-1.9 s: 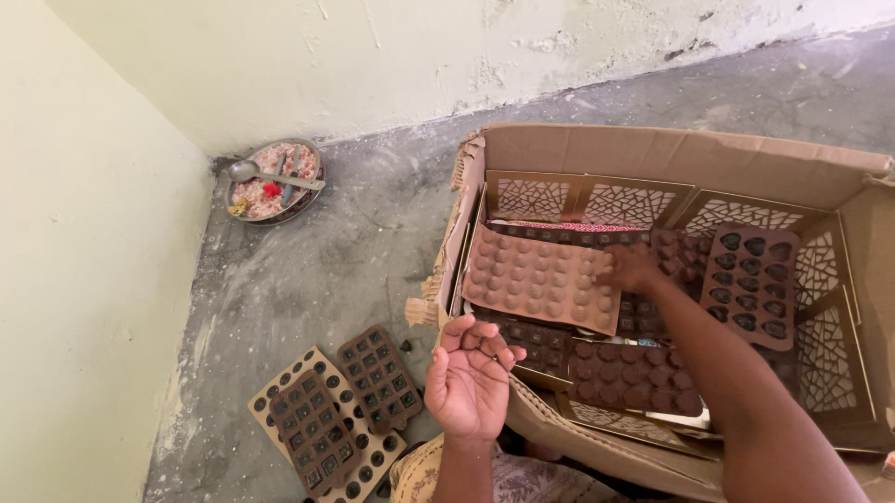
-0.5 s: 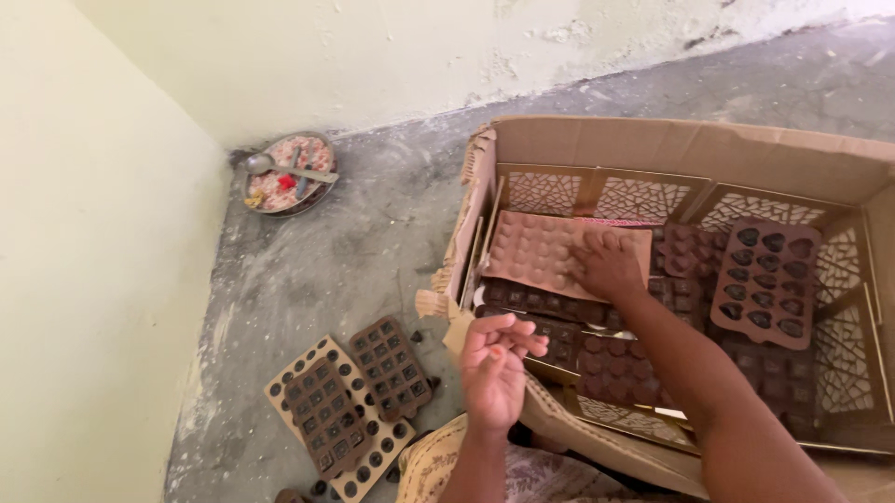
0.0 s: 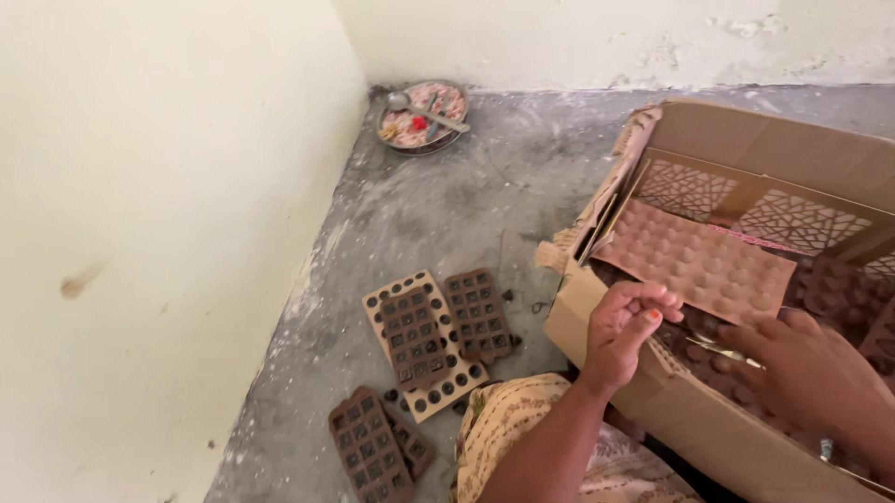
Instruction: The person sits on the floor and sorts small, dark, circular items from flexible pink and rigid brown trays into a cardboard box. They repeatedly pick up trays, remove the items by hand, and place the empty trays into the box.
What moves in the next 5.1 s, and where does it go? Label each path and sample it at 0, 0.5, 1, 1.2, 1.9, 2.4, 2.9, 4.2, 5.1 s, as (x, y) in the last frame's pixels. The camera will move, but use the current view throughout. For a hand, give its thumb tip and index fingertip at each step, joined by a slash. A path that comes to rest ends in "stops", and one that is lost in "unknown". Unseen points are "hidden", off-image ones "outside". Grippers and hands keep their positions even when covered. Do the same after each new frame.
brown square-cavity mould tray: (369, 447) (369, 447) (369, 447) (369, 447) (379, 434) (376, 431) (411, 381) (767, 443) (764, 440)
left hand: (655, 312)/(659, 296) (627, 316)/(623, 293) (379, 459)/(366, 451) outside (414, 447)/(349, 454) (412, 431)/(347, 430) (437, 408)/(364, 366) (725, 445)/(786, 396) (743, 476)/(805, 416)
right hand: (737, 370)/(725, 333) (762, 391)/(769, 375) (748, 357)/(759, 346) (741, 338)/(747, 331) (740, 351)/(743, 329) (779, 377)/(758, 341) (764, 392)/(777, 361) (808, 395)/(795, 375) (788, 401)/(792, 366)

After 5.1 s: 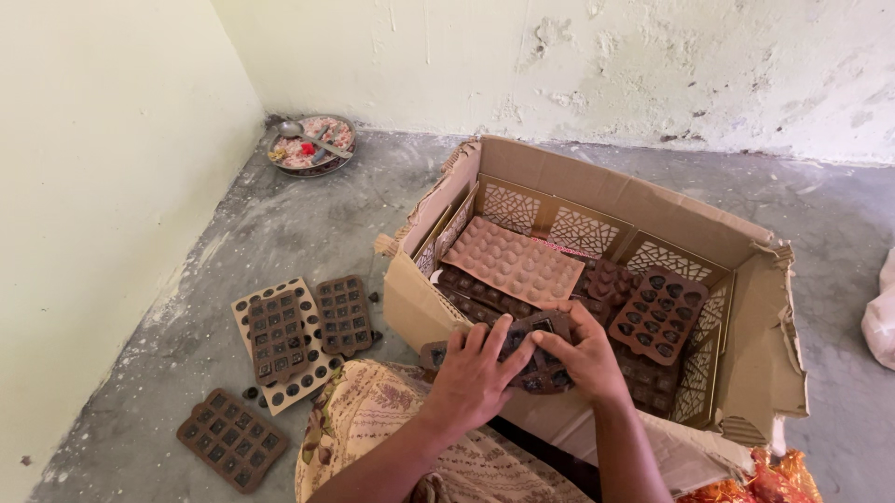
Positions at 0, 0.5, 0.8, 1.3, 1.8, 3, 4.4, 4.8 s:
brown square-cavity mould tray: (509, 355) (520, 355) (517, 356) (525, 347) (565, 287) (554, 307) (554, 325) (558, 331)
left hand: (509, 392)/(534, 335) (526, 413)/(530, 336) (481, 373)/(444, 315) (467, 344)/(464, 328) (528, 234)/(529, 234) (540, 264)/(541, 251) (547, 281)/(546, 267) (552, 315)/(562, 305)
right hand: (538, 335)/(543, 311) (554, 323)/(562, 300) (558, 322)/(566, 303) (581, 311)/(598, 296) (642, 300)/(621, 288) (583, 310)/(593, 299) (595, 309)/(596, 295) (578, 311)/(584, 291)

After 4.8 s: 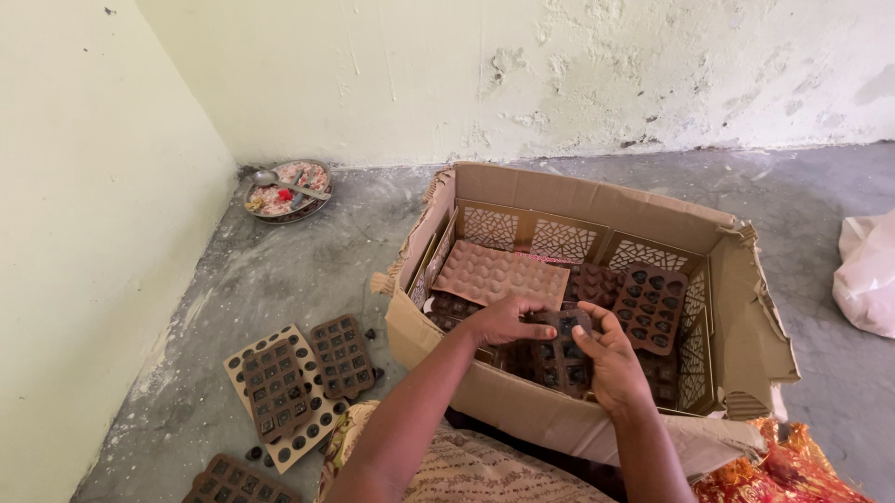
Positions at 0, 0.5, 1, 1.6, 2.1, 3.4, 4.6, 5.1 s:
brown square-cavity mould tray: (562, 349) (555, 329) (545, 343) (554, 338) (538, 360) (530, 332) (586, 309) (586, 309)
left hand: (554, 335)/(560, 323) (547, 312)/(548, 299) (549, 317)/(554, 311) (515, 287)/(511, 260) (477, 317)/(470, 299) (491, 324)/(482, 291) (490, 322)/(482, 297) (489, 326)/(481, 299)
right hand: (578, 327)/(580, 306) (576, 331)/(579, 310) (572, 332)/(579, 315) (574, 330)/(578, 314) (552, 356)/(553, 340) (552, 304)/(545, 296) (624, 370)/(634, 324) (653, 325)/(656, 312)

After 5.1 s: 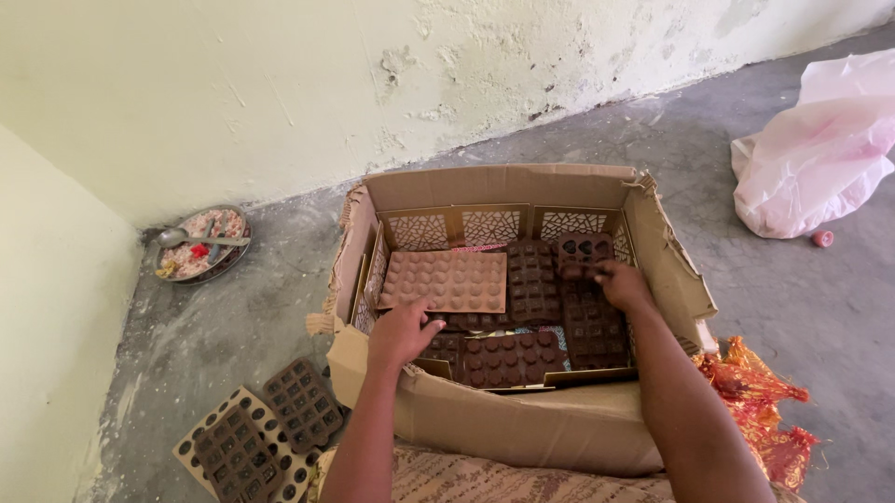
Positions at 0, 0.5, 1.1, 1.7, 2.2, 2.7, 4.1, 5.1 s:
brown heart mould tray: (585, 256) (596, 253) (593, 297) (584, 280) (581, 282) (589, 280) hidden hidden
left hand: (442, 326)/(429, 302) (442, 325)/(426, 308) (443, 318)/(425, 309) (443, 316)/(430, 302) (443, 323)/(429, 301) (444, 326)/(429, 305) (448, 310)/(443, 276) (289, 475)/(278, 470)
right hand: (597, 279)/(597, 266) (626, 233)/(631, 222) (602, 253)/(606, 243) (586, 252)/(582, 231) (567, 326)/(568, 277) (577, 316)/(577, 278) (478, 312)/(471, 290) (496, 326)/(488, 302)

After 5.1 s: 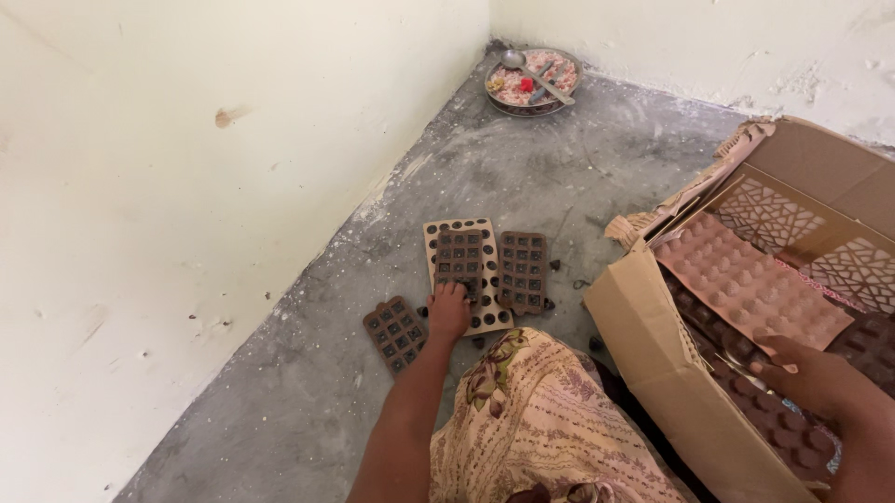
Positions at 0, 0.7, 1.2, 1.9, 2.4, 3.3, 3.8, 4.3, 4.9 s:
brown square-cavity mould tray: (522, 271) (522, 276) (518, 253) (846, 332) (803, 335) (704, 281) (682, 300) (678, 313) (725, 333)
left hand: (467, 302)/(463, 291) (513, 294)/(495, 280) (499, 232)/(499, 226) (768, 317)/(781, 280) (707, 296)/(722, 282) (651, 315)/(659, 304) (651, 315)/(658, 305) (664, 321)/(670, 311) (669, 312)/(673, 284)
right hand: (757, 370)/(766, 340) (752, 376)/(756, 350) (740, 378)/(748, 353) (869, 304)/(864, 293) (770, 332)/(795, 295) (705, 317)/(682, 295) (666, 343)/(657, 329) (665, 359)/(653, 343) (743, 385)/(756, 358)

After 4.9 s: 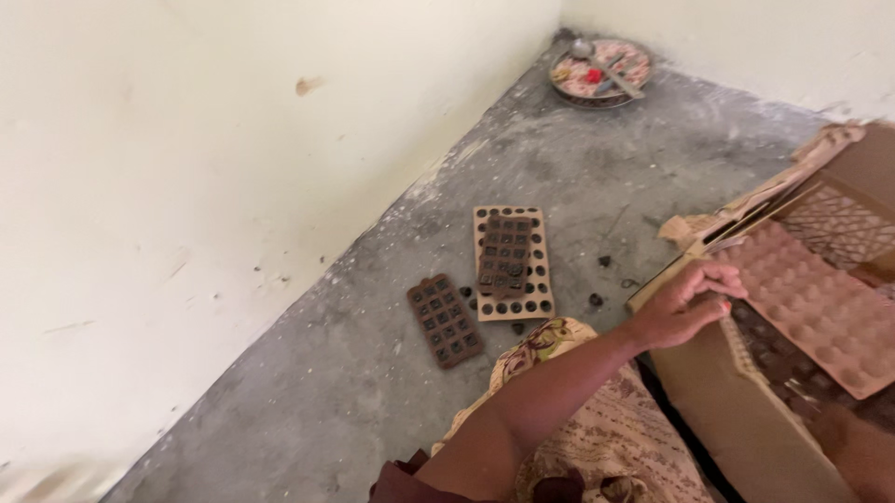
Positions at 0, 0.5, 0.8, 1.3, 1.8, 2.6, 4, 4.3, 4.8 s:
brown square-cavity mould tray: (445, 320) (447, 305) (450, 312) (462, 310) (641, 254) outside (869, 402) (854, 420) (860, 407)
left hand: (717, 305)/(726, 276) (434, 312)/(404, 310) (452, 312)/(436, 317) (447, 302)/(442, 298) (570, 241)/(565, 199) (841, 346)/(829, 344) (798, 391)/(852, 340) (776, 408)/(795, 379) (774, 385)/(785, 361)
right hand: (793, 393)/(812, 366) (801, 390)/(810, 374) (798, 390)/(813, 375) (796, 394)/(808, 372) (808, 389)/(823, 372) outside (858, 417)/(845, 367) (828, 413)/(833, 383) (840, 460)/(828, 435)

